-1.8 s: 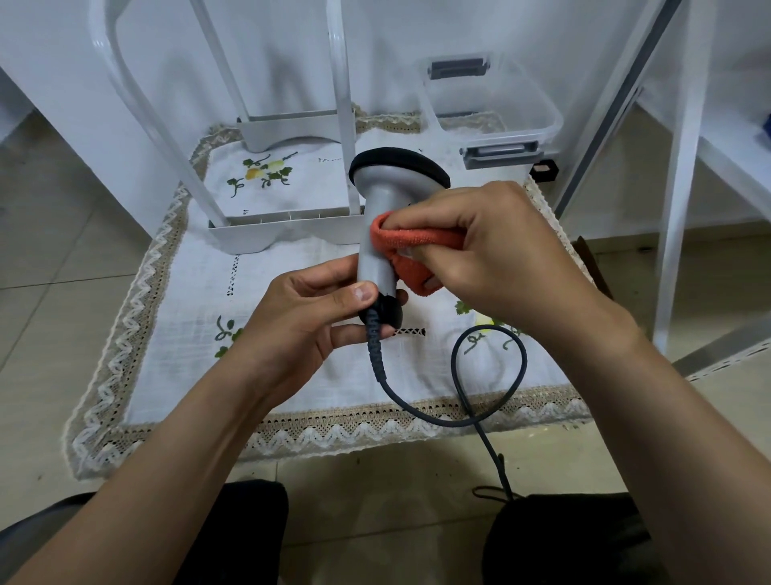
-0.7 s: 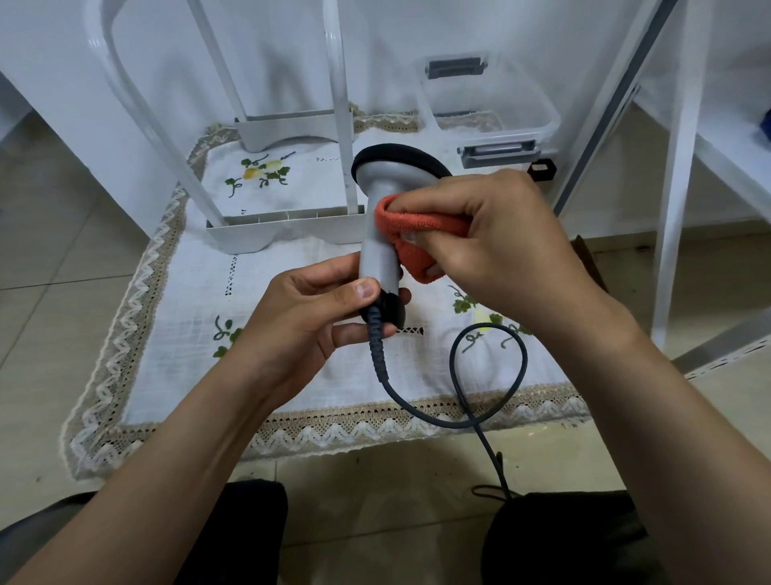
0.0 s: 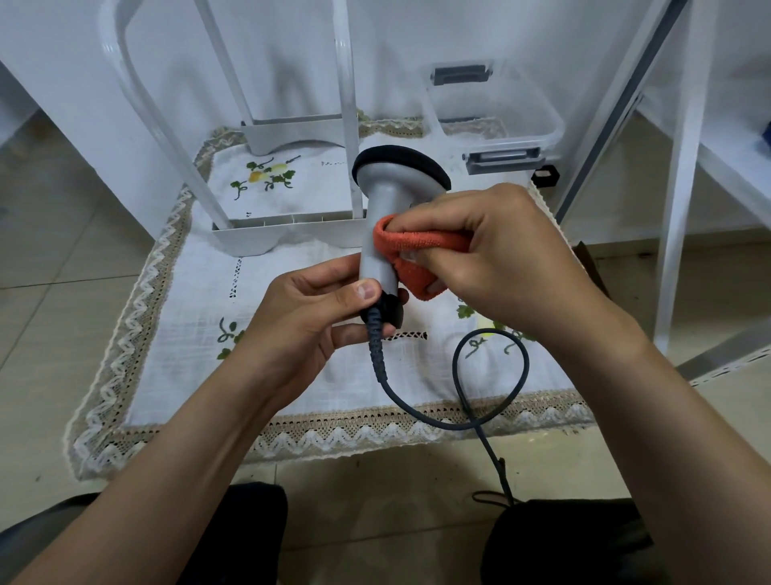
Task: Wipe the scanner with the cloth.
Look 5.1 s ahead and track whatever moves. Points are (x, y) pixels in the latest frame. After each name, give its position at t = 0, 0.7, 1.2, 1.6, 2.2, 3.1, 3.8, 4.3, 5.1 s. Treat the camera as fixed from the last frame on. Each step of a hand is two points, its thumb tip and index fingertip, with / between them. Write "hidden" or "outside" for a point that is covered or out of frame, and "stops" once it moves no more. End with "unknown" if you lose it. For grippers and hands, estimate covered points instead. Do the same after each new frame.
gray corded barcode scanner: (385, 210) (379, 207) (398, 216) (401, 220) (400, 216) (392, 214) (388, 214) stops
orange cloth: (413, 252) (408, 265) (453, 203) (445, 211) (450, 206) (438, 215) (432, 222) (412, 260) (412, 268)
left hand: (379, 289)/(387, 268) (371, 280)/(382, 258) (379, 291)/(399, 275) (384, 292)/(410, 279) (382, 295)/(398, 276) (377, 288)/(396, 274) (377, 280)/(397, 271) (371, 282)/(393, 270) (381, 285)/(390, 267)
right hand: (416, 250)/(385, 236) (410, 261)/(378, 248) (459, 205)/(435, 188) (442, 200)/(414, 191) (454, 202)/(425, 187) (441, 214)/(415, 196) (437, 222)/(410, 205) (420, 257)/(386, 245) (416, 259)/(384, 252)

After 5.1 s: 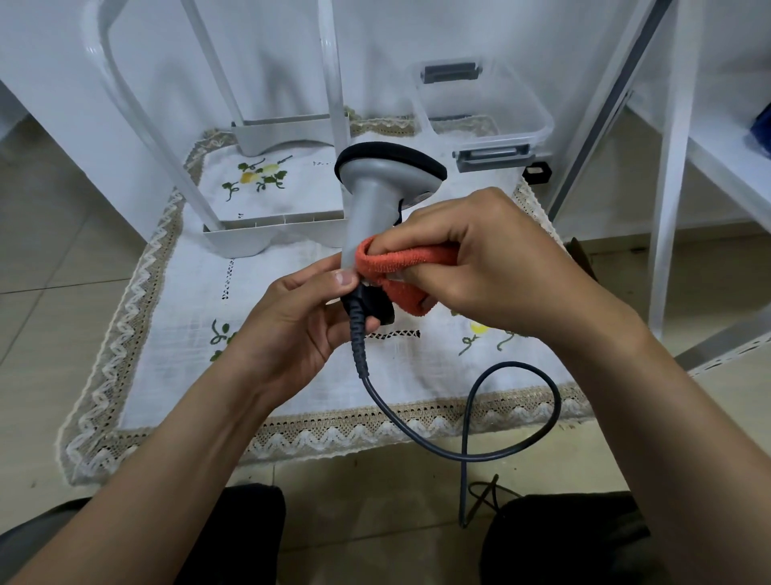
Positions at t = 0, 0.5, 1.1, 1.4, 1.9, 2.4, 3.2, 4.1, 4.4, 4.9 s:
gray corded barcode scanner: (373, 210) (373, 206) (378, 210) (376, 212) (372, 211) (390, 195) (407, 215) (429, 203) (425, 208) (391, 203)
orange cloth: (401, 267) (404, 253) (410, 250) (403, 271) (459, 226) (446, 248) (440, 267) (456, 249) (457, 252) (460, 205)
left hand: (371, 284)/(379, 266) (366, 280)/(385, 267) (376, 290)/(388, 271) (362, 280)/(381, 263) (350, 277)/(356, 255) (357, 292)/(399, 271) (378, 304)/(422, 288) (414, 326)/(414, 268) (418, 325)/(415, 274) (393, 306)/(397, 284)
right hand: (406, 257)/(372, 250) (408, 249)/(375, 239) (411, 250)/(379, 239) (395, 272)/(365, 260) (464, 217)/(444, 212) (442, 224)/(433, 221) (414, 208)/(413, 251) (429, 179)/(425, 240) (426, 183)/(430, 244) (453, 204)/(445, 178)

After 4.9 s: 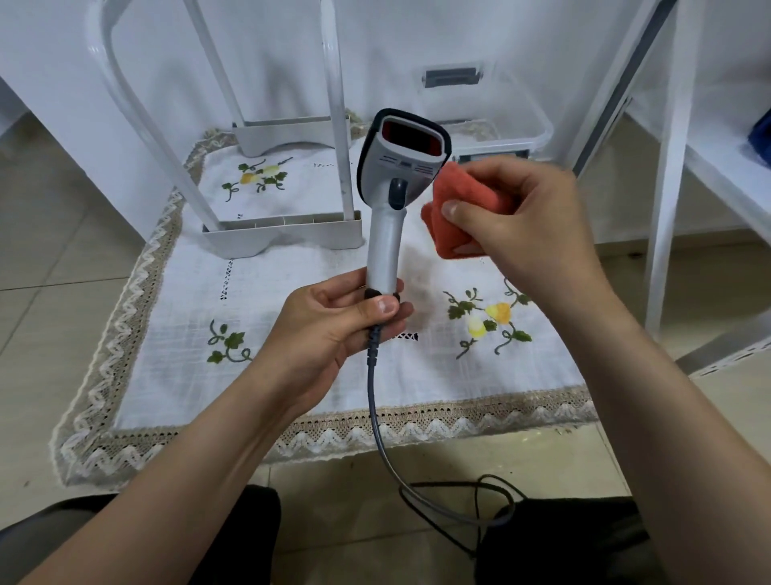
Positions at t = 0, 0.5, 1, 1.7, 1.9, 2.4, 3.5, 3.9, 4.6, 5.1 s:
gray corded barcode scanner: (390, 206) (406, 218) (402, 218) (407, 222) (404, 219) (399, 218) (402, 215) (402, 212) (400, 205) (401, 200)
orange cloth: (459, 209) (433, 210) (432, 227) (433, 218) (431, 221) (423, 235) (418, 236) (421, 232) (414, 234) (415, 230)
left hand: (391, 309)/(396, 286) (409, 326)/(400, 290) (402, 320)/(396, 290) (411, 327)/(401, 288) (406, 322)/(402, 290) (394, 310)/(405, 298) (406, 321)/(397, 288) (404, 317)/(396, 286) stops
right hand: (452, 208)/(444, 182) (437, 199)/(419, 205) (427, 221)/(401, 218) (437, 205)/(413, 205) (433, 212)/(409, 218) (419, 224)/(400, 224) (415, 226)/(395, 223) (417, 224)/(394, 218) (407, 221)/(389, 216) (408, 221)/(388, 217)

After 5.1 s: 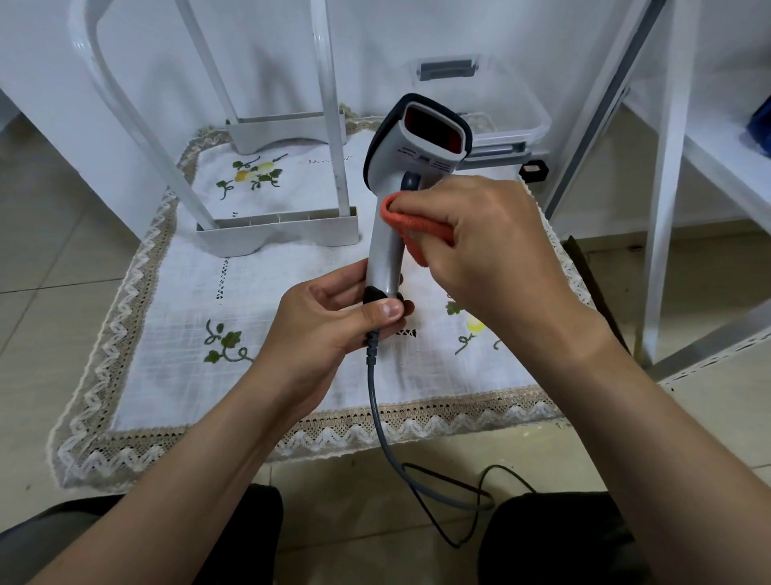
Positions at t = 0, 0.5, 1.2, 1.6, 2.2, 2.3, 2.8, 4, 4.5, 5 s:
orange cloth: (411, 224) (412, 230) (412, 234) (413, 237) (409, 244) (402, 260) (420, 248) (435, 217) (425, 231) (412, 256)
left hand: (396, 311)/(390, 271) (395, 311)/(389, 275) (399, 313)/(388, 273) (397, 313)/(384, 271) (398, 309)/(388, 271) (396, 307)/(388, 270) (388, 302)/(391, 273) (389, 293)/(419, 287) (382, 287)/(413, 285) (381, 290)/(400, 283)
right hand: (403, 216)/(384, 212) (405, 224)/(381, 211) (401, 234)/(381, 227) (403, 235)/(382, 231) (399, 243)/(380, 240) (394, 259)/(373, 260) (422, 239)/(399, 224) (435, 213)/(411, 192) (421, 226)/(400, 215) (412, 246)/(389, 236)

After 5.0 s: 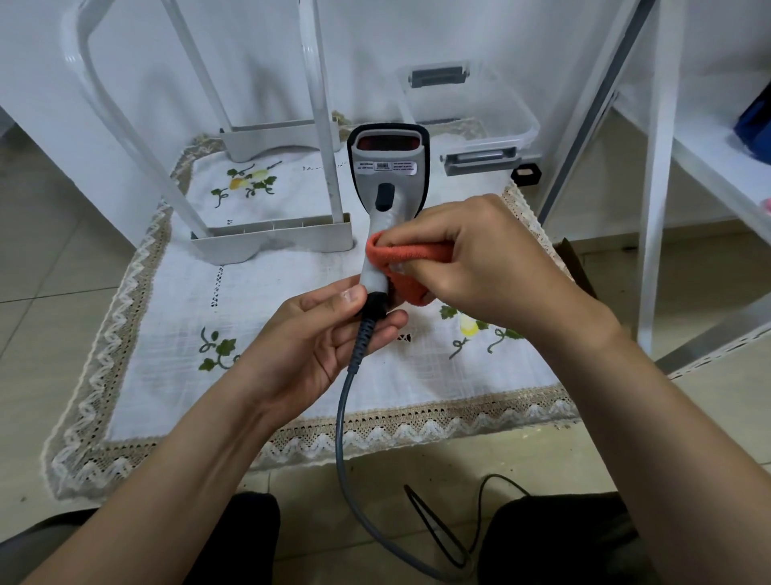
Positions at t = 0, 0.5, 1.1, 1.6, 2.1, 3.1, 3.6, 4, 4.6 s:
gray corded barcode scanner: (385, 211) (388, 209) (387, 207) (385, 211) (382, 205) (378, 205) (391, 203) (392, 200) (409, 209)
orange cloth: (404, 262) (408, 264) (411, 256) (403, 273) (403, 269) (398, 270) (433, 226) (436, 216) (445, 203)
left hand: (371, 296)/(393, 289) (381, 298)/(392, 288) (371, 294)/(394, 285) (371, 292)/(392, 286) (369, 285)/(390, 279) (362, 289)/(385, 281) (362, 311)/(392, 282) (354, 306)/(391, 273) (373, 305)/(388, 272)
right hand: (404, 252)/(380, 243) (409, 259)/(385, 253) (411, 251)/(386, 244) (400, 270)/(375, 259) (397, 272)/(372, 260) (390, 270)/(366, 259) (431, 222)/(409, 204) (434, 209)/(417, 185) (441, 191)/(424, 172)

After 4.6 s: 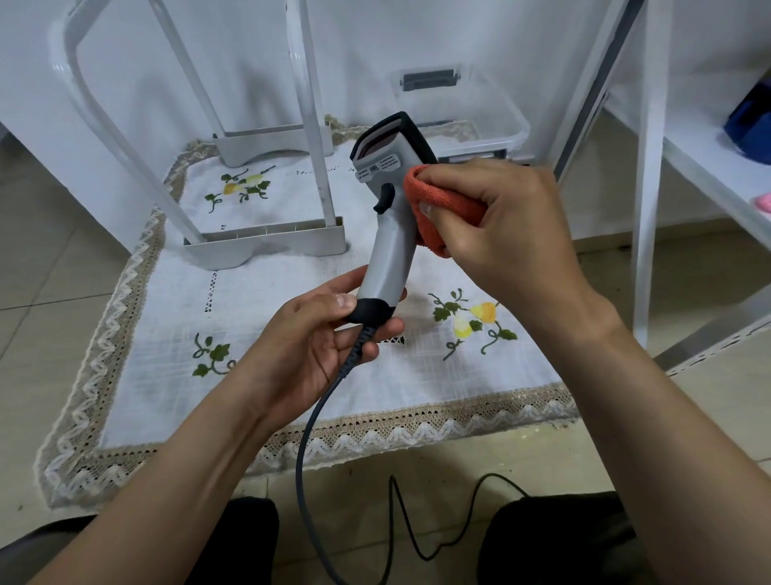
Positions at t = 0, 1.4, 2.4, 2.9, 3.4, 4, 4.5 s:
gray corded barcode scanner: (399, 212) (392, 208) (383, 207) (384, 207) (378, 207) (400, 209) (392, 203)
orange cloth: (434, 206) (422, 230) (405, 257) (402, 270) (397, 277) (437, 209) (433, 217)
left hand: (363, 309)/(380, 275) (363, 300)/(380, 273) (360, 295)/(372, 271) (360, 294)/(372, 269) (359, 291)/(372, 267) (367, 300)/(390, 276) (364, 304)/(386, 274)
right hand: (429, 194)/(412, 176) (413, 224)/(393, 213) (397, 256)/(375, 247) (393, 267)/(370, 260) (389, 276)/(366, 269) (431, 203)/(410, 186) (434, 210)/(412, 198)

